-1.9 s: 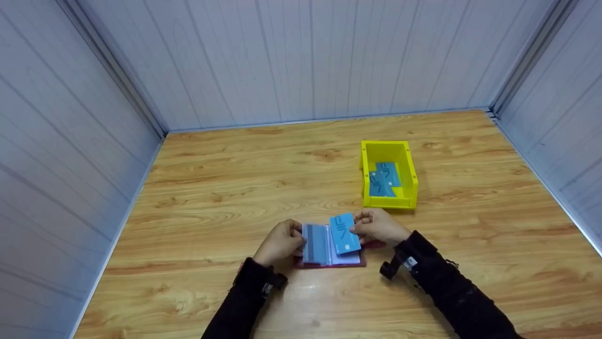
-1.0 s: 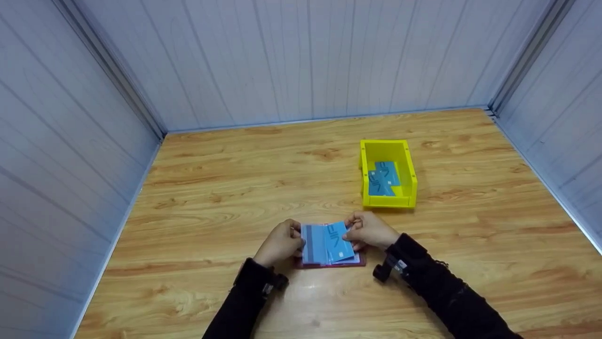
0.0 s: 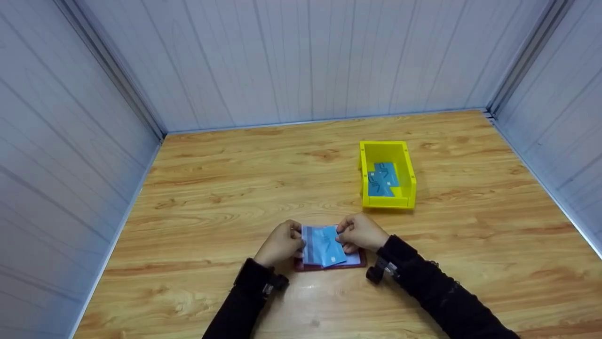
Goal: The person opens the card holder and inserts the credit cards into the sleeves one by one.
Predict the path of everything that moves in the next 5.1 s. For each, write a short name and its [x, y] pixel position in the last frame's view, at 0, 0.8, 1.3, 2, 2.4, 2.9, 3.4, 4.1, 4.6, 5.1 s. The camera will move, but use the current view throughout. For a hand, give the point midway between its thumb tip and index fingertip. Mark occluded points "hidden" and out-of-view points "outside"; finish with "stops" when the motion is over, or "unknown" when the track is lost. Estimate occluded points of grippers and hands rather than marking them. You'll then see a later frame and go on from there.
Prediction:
blue VIP card: [330, 247] [331, 244] [326, 245] stops
left hand: [301, 235] [302, 235] [303, 236] [305, 235] [305, 235] [303, 237] [315, 238] [321, 247] stops
right hand: [334, 236] [339, 235] [334, 238] [328, 235] [326, 235] [339, 231] [349, 226] [373, 175] [375, 182] [374, 187]

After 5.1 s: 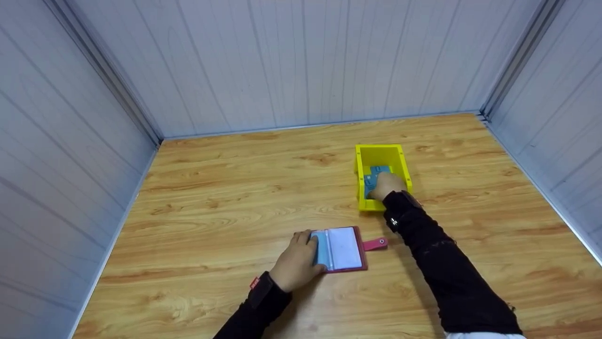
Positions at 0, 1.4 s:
right hand: [370, 191] [379, 168]

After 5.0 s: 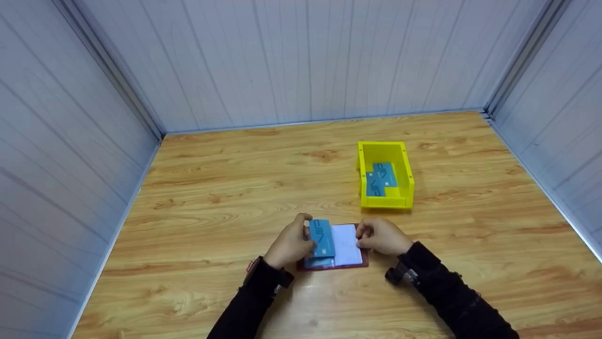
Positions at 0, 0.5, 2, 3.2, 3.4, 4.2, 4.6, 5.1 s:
blue VIP card: [322, 238] [325, 243] [340, 244] stops
left hand: [311, 229] [312, 234] [328, 233] [325, 234] [322, 242] unknown
right hand: [356, 241] [356, 241] [355, 238] [354, 238] [355, 238] [366, 184] [371, 172] [372, 185]

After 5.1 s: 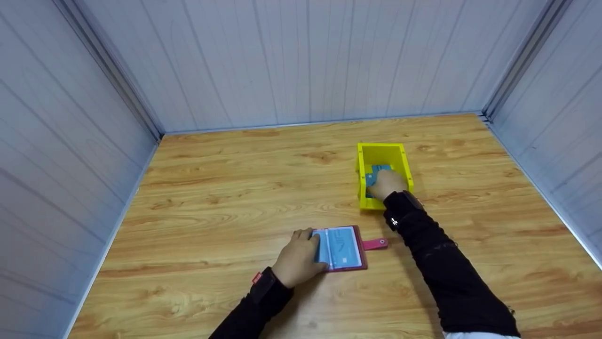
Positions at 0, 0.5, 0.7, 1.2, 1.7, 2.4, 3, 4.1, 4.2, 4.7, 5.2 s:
blue VIP card: [372, 186] [371, 185] [372, 184] [371, 184] [371, 185] [376, 182] [377, 179] [363, 227] stops
right hand: [371, 186] [370, 190] [370, 190] [369, 191] [370, 189] [377, 175] [382, 175] [368, 225] stops

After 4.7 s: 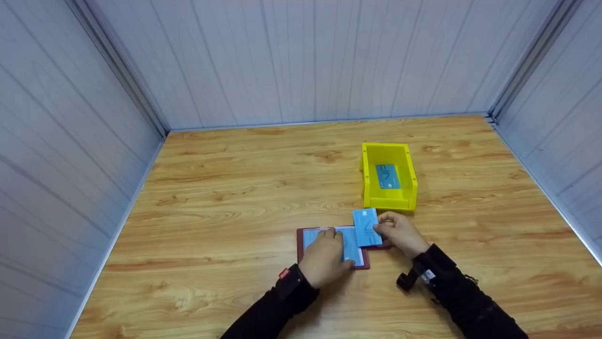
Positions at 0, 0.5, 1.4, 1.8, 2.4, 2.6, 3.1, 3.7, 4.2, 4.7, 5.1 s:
blue VIP card: [349, 247] [351, 247] [332, 240] [320, 245] [317, 246] [317, 246] [315, 246] hidden hidden hidden hidden
blue VIP card: [367, 227] [368, 228] [368, 226] [365, 229] [347, 241] [344, 244] [337, 244] [328, 244] [321, 245] stops
left hand: [343, 245] [349, 246] [334, 236] [314, 228] [306, 231] [305, 231] [304, 232] [304, 232] [306, 232] [307, 234] [309, 239]
right hand: [372, 224] [372, 224] [373, 223] [369, 226] [352, 236] [348, 239] [341, 239] [335, 239] [329, 240] [327, 241] [334, 236]

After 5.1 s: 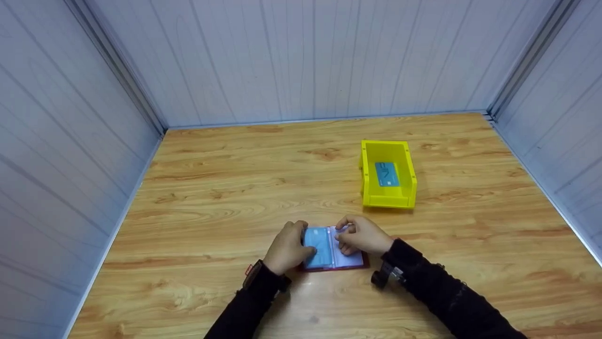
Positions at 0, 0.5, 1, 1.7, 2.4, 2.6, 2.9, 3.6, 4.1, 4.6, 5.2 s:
blue VIP card: [388, 174] [388, 174] [388, 174] [380, 171] [374, 175] [375, 178] [375, 180] [376, 180] [382, 169] [369, 176] [347, 218]
left hand: [308, 237] [319, 238] [322, 247] stops
right hand: [333, 233] [352, 199] [375, 162] [377, 178] [375, 180] [375, 181] [376, 181] [380, 181] [384, 163] [374, 173] [350, 217]

